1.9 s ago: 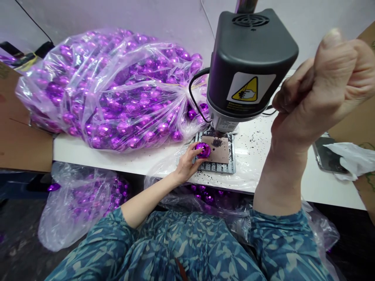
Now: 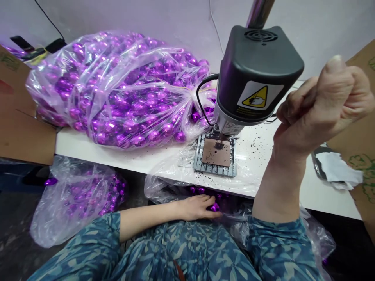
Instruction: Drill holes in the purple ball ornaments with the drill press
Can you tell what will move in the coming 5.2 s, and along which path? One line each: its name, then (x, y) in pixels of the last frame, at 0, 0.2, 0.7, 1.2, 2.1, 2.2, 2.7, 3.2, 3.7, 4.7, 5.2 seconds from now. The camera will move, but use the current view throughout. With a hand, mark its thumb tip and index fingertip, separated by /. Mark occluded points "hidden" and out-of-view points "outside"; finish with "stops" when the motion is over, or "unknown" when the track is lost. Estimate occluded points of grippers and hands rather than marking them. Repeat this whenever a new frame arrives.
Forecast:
purple ball ornament: (196, 117) (196, 117) hidden hidden (214, 145) (215, 145) (219, 149) (220, 148) (219, 148) (220, 149) (206, 172)
drill press feed lever: (274, 116) (274, 114) (275, 113) (276, 114) (273, 118) (273, 118) (273, 119) (271, 121) (267, 126) (269, 122) (270, 120)
left hand: (209, 211)/(220, 211) (202, 202)/(210, 194) (195, 121)/(200, 122) (201, 120)/(202, 113) (214, 152)/(212, 139) (215, 153)/(214, 140) (220, 158)/(218, 144) (221, 158)/(218, 144) (221, 158)/(218, 144) (221, 157)/(217, 143) (209, 186)/(212, 175)
right hand: (336, 60)/(307, 108) (342, 60)/(309, 111) (339, 63)/(310, 116) (338, 64)/(307, 115) (332, 69)/(311, 113) (335, 70)/(310, 115) (336, 73)/(307, 117) (331, 86)/(301, 130) (309, 125)/(292, 152) (313, 105)/(294, 142) (330, 77)/(304, 119)

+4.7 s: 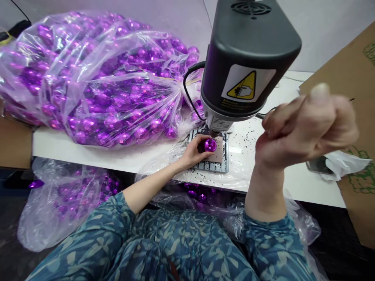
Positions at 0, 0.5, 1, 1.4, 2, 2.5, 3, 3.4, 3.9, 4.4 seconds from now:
purple ball ornament: (210, 145) (197, 170) hidden hidden hidden hidden hidden hidden hidden hidden
purple ball ornament: hidden hidden hidden (199, 115) (187, 127) (203, 144) (208, 145) stops
left hand: (214, 153)/(210, 138) (201, 184)/(203, 172) (185, 145)/(194, 141) (196, 124)/(202, 114) (187, 125)/(186, 115) (206, 153)/(204, 136) (211, 154)/(211, 139) stops
right hand: (310, 94)/(287, 138) (333, 58)/(300, 112) (333, 62)/(297, 121) (332, 68)/(294, 124) (328, 75)/(296, 127) (334, 76)/(295, 126) (329, 77)/(297, 128) (329, 80)/(294, 129) (298, 117)/(290, 150) (288, 134)/(280, 154)

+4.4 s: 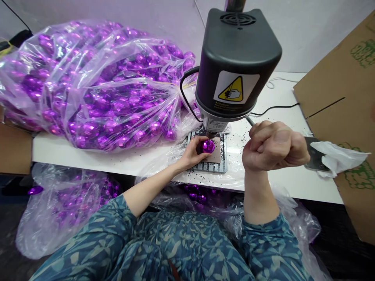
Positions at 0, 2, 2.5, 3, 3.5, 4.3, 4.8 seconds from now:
purple ball ornament: hidden hidden hidden hidden (185, 132) (205, 141) (208, 146)
drill press feed lever: (250, 122) (254, 111) (254, 112) (254, 112) (253, 113) stops
right hand: (276, 132)/(272, 152) (309, 72)/(286, 125) (301, 79)/(285, 126) (303, 82)/(284, 130) (306, 84)/(284, 129) (304, 86)/(284, 127) (303, 86)/(280, 125)

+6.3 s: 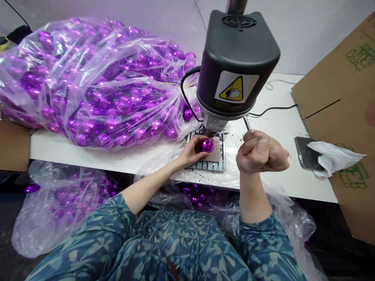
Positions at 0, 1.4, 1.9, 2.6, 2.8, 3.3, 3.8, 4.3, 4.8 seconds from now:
purple ball ornament: (187, 114) hidden (196, 140) (199, 144) (202, 144) (208, 146) stops
drill press feed lever: (247, 124) (255, 110) (254, 113) (255, 114) (255, 114) (256, 114) (252, 118) (250, 121) (248, 122)
right hand: (258, 140)/(260, 158) (309, 68)/(280, 114) (308, 70)/(282, 115) (314, 71)/(283, 119) (312, 71)/(286, 119) (312, 72)/(287, 118) (290, 109)/(276, 143) (272, 132)/(267, 152) (259, 141)/(260, 157)

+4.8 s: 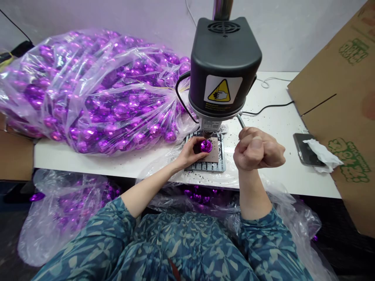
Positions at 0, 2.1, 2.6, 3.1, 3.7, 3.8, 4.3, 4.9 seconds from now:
purple ball ornament: hidden hidden (178, 129) (195, 142) (204, 145) stops
drill press feed lever: (241, 122) (244, 111) (244, 111) (242, 114) (242, 114) (242, 115) (241, 116) (240, 123)
right hand: (251, 139)/(254, 155) (276, 91)/(275, 126) (278, 90)/(274, 128) (283, 88)/(271, 125) (283, 93)/(273, 126) (282, 92)/(272, 128) (277, 103)/(270, 136) (257, 135)/(259, 153)

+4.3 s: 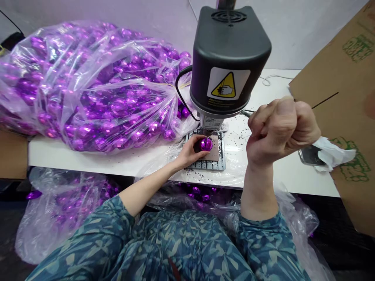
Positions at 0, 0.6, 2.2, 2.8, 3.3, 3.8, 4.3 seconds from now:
purple ball ornament: (185, 112) (185, 112) (183, 120) (200, 141) (205, 143) stops
left hand: (209, 152)/(205, 138) (209, 153)/(205, 138) (184, 119)/(184, 112) (201, 148)/(199, 136) (207, 151)/(204, 137) stops
right hand: (287, 98)/(276, 134) (262, 133)/(262, 152) (305, 57)/(274, 110) (305, 63)/(276, 112) (305, 66)/(277, 113) (286, 87)/(273, 132) (267, 126)/(267, 148)

